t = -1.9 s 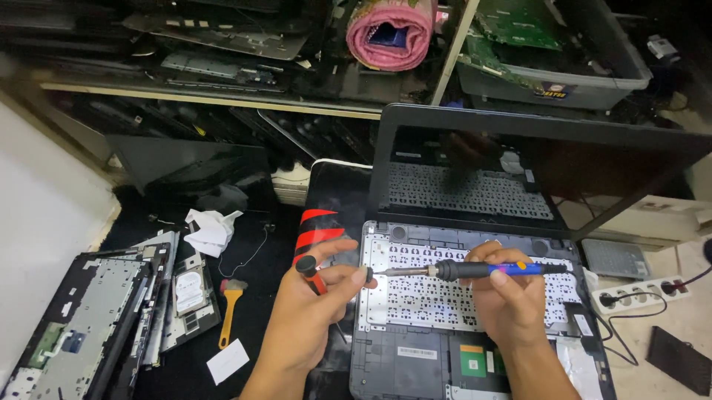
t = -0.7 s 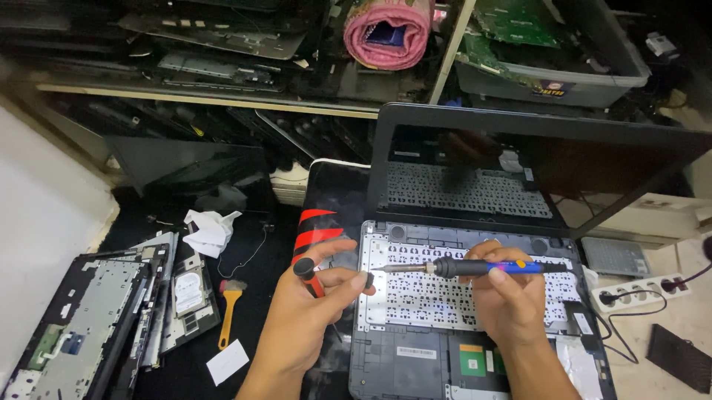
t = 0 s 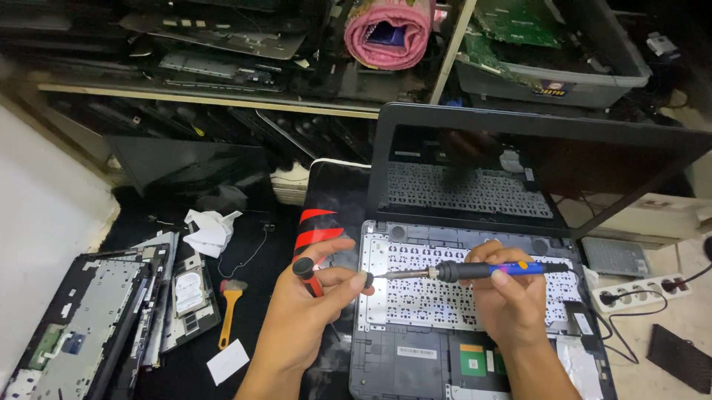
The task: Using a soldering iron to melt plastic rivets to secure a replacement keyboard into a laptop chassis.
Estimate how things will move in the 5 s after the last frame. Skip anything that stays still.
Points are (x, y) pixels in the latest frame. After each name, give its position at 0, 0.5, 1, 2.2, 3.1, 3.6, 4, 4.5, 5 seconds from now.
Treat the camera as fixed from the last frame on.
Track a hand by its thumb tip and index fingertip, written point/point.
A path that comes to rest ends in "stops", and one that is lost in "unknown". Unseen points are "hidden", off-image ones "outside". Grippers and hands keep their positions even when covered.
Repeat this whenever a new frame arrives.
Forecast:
blue and black soldering iron: (473, 270) (474, 270) (474, 271) (469, 269) (471, 266) (475, 252) (488, 245) (463, 261) (453, 266)
red screwdriver with black cap: (314, 284) (313, 284) (313, 285) (309, 290) (310, 290) (305, 285) (344, 280) stops
small black plastic piece: (368, 280) (369, 279) (368, 280) (365, 277) (367, 279) (345, 287) (378, 282) (363, 288) (364, 287)
left hand: (363, 278)/(357, 248) (363, 279)/(361, 260) (362, 278)/(363, 280) (358, 275)/(344, 240) (359, 277)/(348, 244) (340, 283)/(336, 256) (375, 280)/(367, 264) (353, 290)/(349, 274) (354, 289)/(348, 274)
right hand: (492, 275)/(490, 264) (493, 276)/(490, 264) (493, 276)/(490, 264) (486, 276)/(485, 263) (489, 271)/(491, 261) (493, 254)/(489, 248) (508, 243)/(506, 245) (478, 252)/(471, 256) (462, 258)/(456, 263)

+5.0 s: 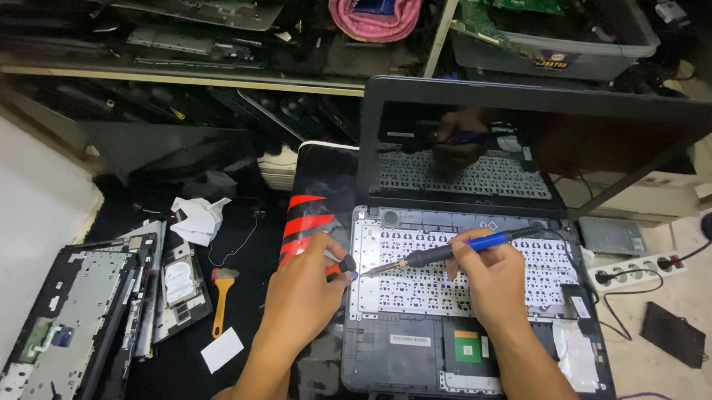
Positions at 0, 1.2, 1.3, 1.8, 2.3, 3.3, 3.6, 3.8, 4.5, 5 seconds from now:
blue and black soldering iron: (447, 252) (448, 252) (450, 252) (461, 247) (451, 260) (440, 264) stops
red screwdriver with black cap: (334, 269) (325, 273) (320, 278) (312, 288) (283, 270) (315, 284) (314, 283) (322, 288) stops
left hand: (344, 278)/(338, 262) (337, 285)/(329, 271) (335, 290)/(327, 274) (325, 305)/(317, 285) (279, 256)/(298, 280) (314, 257)/(312, 299) (313, 257)/(313, 298) (323, 261)/(320, 303) stops
right hand: (456, 243)/(450, 249) (458, 243)/(451, 247) (461, 242)/(455, 246) (476, 237)/(472, 240) (467, 248)/(461, 252) (448, 252)/(446, 255) stops

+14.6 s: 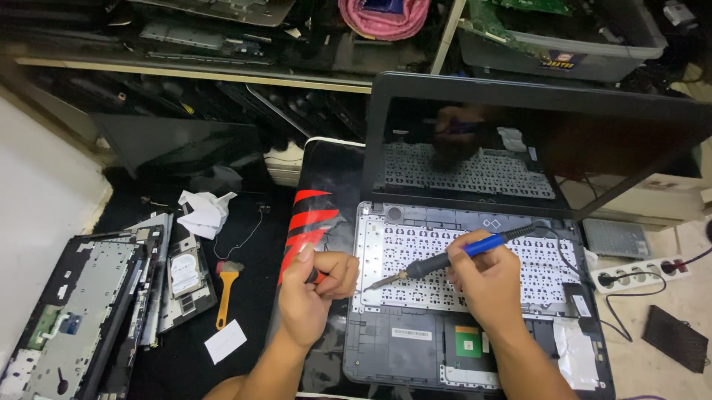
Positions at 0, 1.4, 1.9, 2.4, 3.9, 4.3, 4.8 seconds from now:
blue and black soldering iron: (444, 260) (456, 258) (449, 258) (448, 259) (474, 242) (482, 240) (485, 241)
red screwdriver with black cap: (318, 277) (317, 275) (320, 279) (321, 278) (297, 287) (313, 289) (308, 282)
left hand: (313, 249)/(316, 291) (315, 247)/(314, 289) (316, 250)/(315, 290) (317, 249)/(316, 290) (317, 313)/(296, 303) (322, 313)/(311, 306) (319, 293)/(312, 284)
right hand: (452, 249)/(450, 254) (468, 248)/(464, 253) (459, 248)/(454, 252) (457, 249)/(454, 253) (488, 235)/(484, 237) (499, 233)/(494, 238) (501, 233)/(496, 239)

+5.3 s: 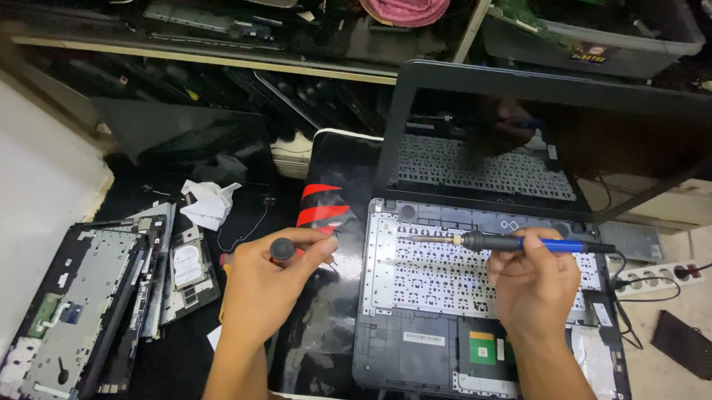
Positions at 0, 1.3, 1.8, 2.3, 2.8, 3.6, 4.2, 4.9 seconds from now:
blue and black soldering iron: (506, 243) (494, 254) (495, 255) (496, 254) (496, 254) (497, 254) (498, 254) (500, 248)
red screwdriver with black cap: (288, 256) (319, 257) (320, 257) (323, 260) (324, 260) (324, 261) (326, 262) (324, 268)
small black plastic piece: (335, 236) (378, 245) (378, 246) (381, 249) (382, 250) (383, 251) (383, 252) (389, 266)
left hand: (332, 242)/(331, 242) (368, 248)/(374, 236) (370, 248)/(374, 238) (373, 252)/(378, 243) (373, 252)/(378, 244) (374, 253)/(379, 247) (375, 254)/(380, 248) (380, 263)/(385, 257)
right hand: (529, 237)/(517, 242) (516, 259)/(511, 248) (515, 261)/(510, 249) (517, 259)/(512, 247) stops

